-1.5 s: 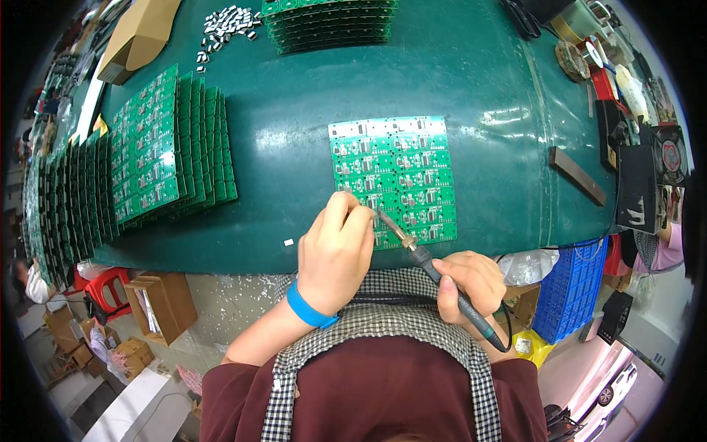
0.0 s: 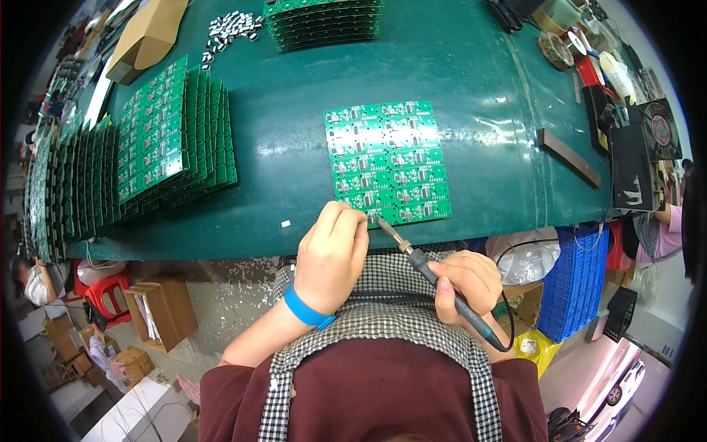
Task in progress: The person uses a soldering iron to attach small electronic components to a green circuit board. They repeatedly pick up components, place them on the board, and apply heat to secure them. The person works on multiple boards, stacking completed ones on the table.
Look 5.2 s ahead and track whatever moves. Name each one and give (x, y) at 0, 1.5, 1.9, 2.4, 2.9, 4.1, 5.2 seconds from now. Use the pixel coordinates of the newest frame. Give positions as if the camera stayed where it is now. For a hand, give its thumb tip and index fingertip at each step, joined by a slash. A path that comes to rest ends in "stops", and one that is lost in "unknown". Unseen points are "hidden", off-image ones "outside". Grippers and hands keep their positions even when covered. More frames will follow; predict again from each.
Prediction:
soldering iron: (425, 266) (178, 86) outside outside (501, 179) (474, 180) (492, 181)
green circuit board panel: (389, 161) (138, 123) (145, 124) stops
green circuit board panel: (318, 4) (318, 4) outside outside (421, 211) (391, 207) (419, 213)
left hand: (360, 225)/(360, 221) (128, 186)/(116, 173) (176, 207)/(191, 197) (259, 177)/(251, 150) (336, 221)/(349, 206) (325, 216)/(330, 188) (358, 224)/(360, 198)
right hand: (438, 276)/(434, 265) (184, 128)/(164, 100) (352, 11)/(343, 6) outside (469, 199)/(477, 192) (447, 203)/(452, 195) (460, 206)/(467, 194)

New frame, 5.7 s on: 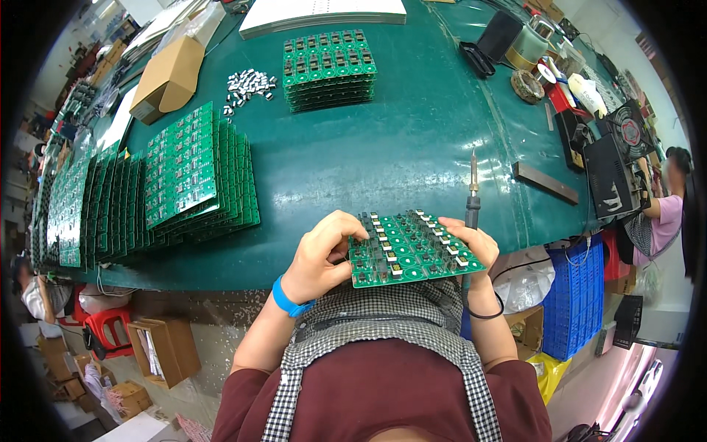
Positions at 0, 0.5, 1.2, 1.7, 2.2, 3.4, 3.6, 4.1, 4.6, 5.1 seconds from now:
soldering iron: (472, 214) (469, 223) (468, 225) (466, 224) (463, 218) (457, 207) (461, 209) (466, 212) (471, 218) (472, 232)
green circuit board panel: (411, 246) (404, 257) (402, 262) (398, 259) (391, 255) stops
left hand: (359, 257)/(362, 238) (354, 256)/(372, 230) (345, 246)/(366, 220) (338, 248)/(358, 222) (333, 254)/(342, 245) (330, 255)/(341, 248) (330, 255)/(341, 247) (340, 252)/(342, 244) stops
right hand: (447, 237)/(451, 227) (442, 241)/(449, 235) (442, 244)/(447, 239) (441, 244)/(446, 238) (440, 239)/(443, 233) (433, 240)/(434, 219) (434, 239)/(440, 222) (437, 240)/(445, 225) (444, 246)/(447, 234) (450, 258)/(450, 248)

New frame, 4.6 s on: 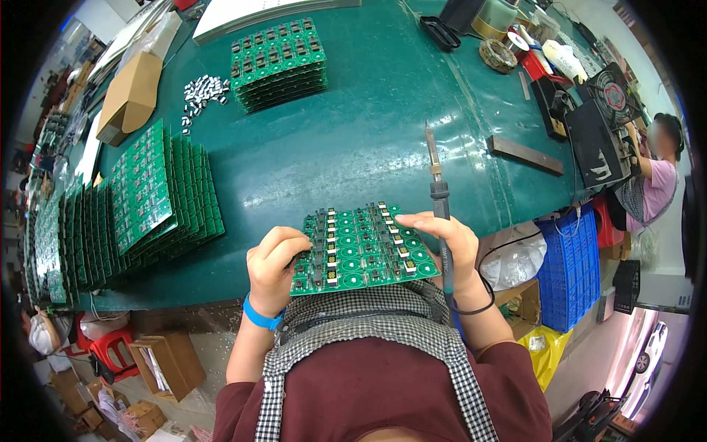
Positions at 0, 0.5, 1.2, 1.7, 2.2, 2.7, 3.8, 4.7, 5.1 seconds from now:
soldering iron: (441, 203) (442, 218) (457, 242) (457, 226) (423, 151) (532, 90) (423, 186) (420, 195) (429, 198)
green circuit board panel: (360, 248) (361, 248) (360, 249) (361, 249) (355, 203) stops
thin solder wire: hidden hidden hidden hidden hidden hidden (366, 160) (368, 167) (369, 175)
left hand: (302, 252)/(306, 245) (301, 253)/(306, 246) (302, 253)/(306, 246) (305, 251)/(310, 244) (320, 216)/(301, 207) (232, 229)/(233, 234) (357, 173)/(358, 163) (361, 174)/(360, 165) (362, 185)/(359, 174)
right hand: (415, 235)/(414, 224) (422, 247)/(418, 239) (413, 273)/(426, 269) (428, 248)/(435, 249) (399, 182)/(409, 170) (510, 94)/(517, 95) (425, 188)/(426, 182) (423, 197)/(426, 188) (433, 198)/(432, 192)

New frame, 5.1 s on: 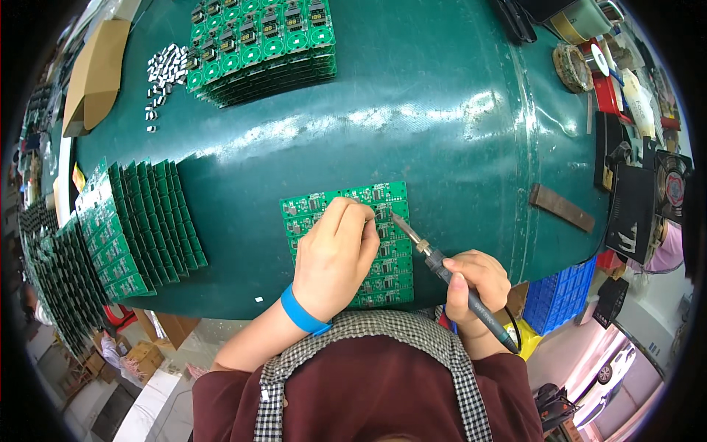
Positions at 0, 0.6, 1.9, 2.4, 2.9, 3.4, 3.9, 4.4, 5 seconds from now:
soldering iron: (443, 270) (434, 273) (436, 282) (442, 293) (436, 298) (429, 307) (430, 306) (436, 321) (430, 316)
thin solder wire: (379, 217) (382, 212) (380, 232) (381, 243) (382, 247) (384, 246) (380, 253) (382, 267) (384, 261)
left hand: (368, 225)/(366, 217) (368, 227)/(374, 221) (370, 242)/(371, 240) (369, 251)/(370, 249) (369, 259)/(372, 254) (374, 257)/(375, 254) (369, 261)/(370, 258) (366, 275)/(371, 272) (371, 273)/(374, 270)
right hand: (447, 271)/(449, 262) (437, 274)/(439, 268) (439, 283)/(442, 276) (448, 295)/(448, 286) (440, 300)/(442, 293) (434, 307)/(436, 301) (434, 309)/(438, 301) (443, 329)/(444, 317) (436, 321)/(437, 312)

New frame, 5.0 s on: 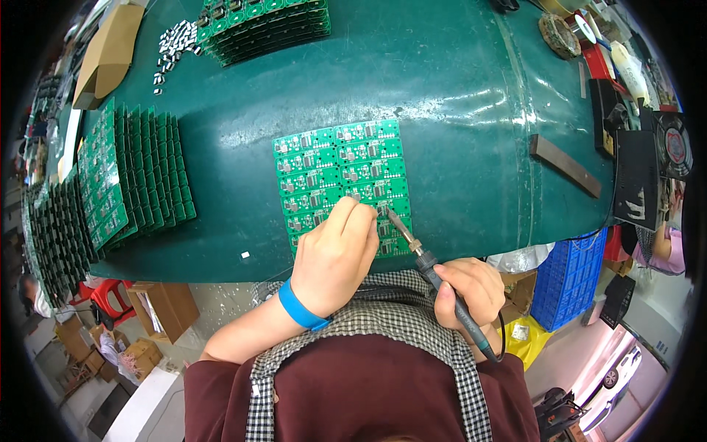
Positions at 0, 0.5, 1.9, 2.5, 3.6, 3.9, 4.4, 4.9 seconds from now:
soldering iron: (433, 272) (440, 274) (441, 299) (435, 306) (440, 258) (389, 199) (366, 192) (364, 202)
thin solder wire: (380, 211) (377, 214) (385, 241) (387, 245) (279, 147) (311, 149) stops
left hand: (366, 227)/(369, 220) (367, 228)/(367, 221) (371, 247)/(372, 243) (373, 252)/(376, 250) (273, 155)/(266, 148) (305, 158)/(297, 156) (299, 156)/(296, 153) (305, 159)/(303, 153)
right hand: (440, 279)/(440, 267) (447, 283)/(448, 270) (448, 304)/(447, 294) (442, 310)/(441, 299) (445, 271)/(451, 253) (397, 208)/(398, 192) (370, 203)/(371, 183) (370, 212)/(371, 195)

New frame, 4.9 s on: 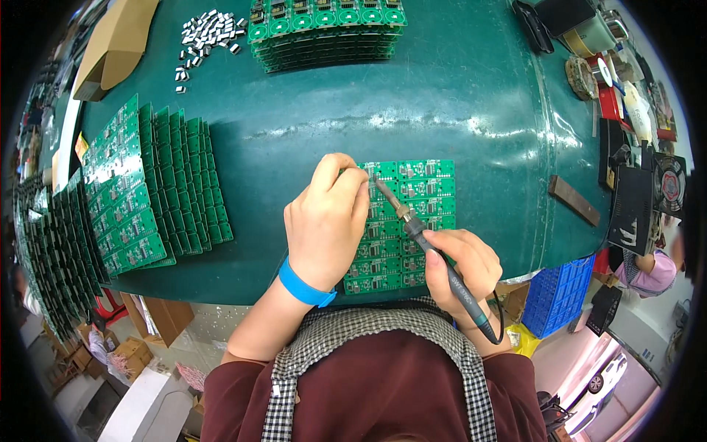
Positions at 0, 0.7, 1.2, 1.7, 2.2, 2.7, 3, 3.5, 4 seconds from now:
soldering iron: (422, 238) (422, 252) (432, 266) (424, 271) (427, 288) (424, 296) (428, 298) (431, 301) (425, 303)
thin solder wire: (369, 179) (365, 199) (370, 211) (370, 215) (369, 233) (372, 236) (370, 242) (369, 258) (370, 252)
left hand: (357, 187)/(358, 182) (354, 207)/(355, 201) (356, 217)/(354, 213) (363, 225)/(362, 221) (360, 241)/(361, 237) (361, 246)/(360, 246) (360, 249)/(361, 248) (359, 263)/(358, 260) (361, 261)/(360, 257)
right hand: (426, 247)/(431, 233) (432, 260)/(431, 249) (440, 276)/(440, 264) (432, 280)/(430, 270) (436, 294)/(435, 285) (432, 303)/(432, 293) (436, 304)/(436, 294) (438, 309)/(438, 299) (433, 308)/(432, 299)

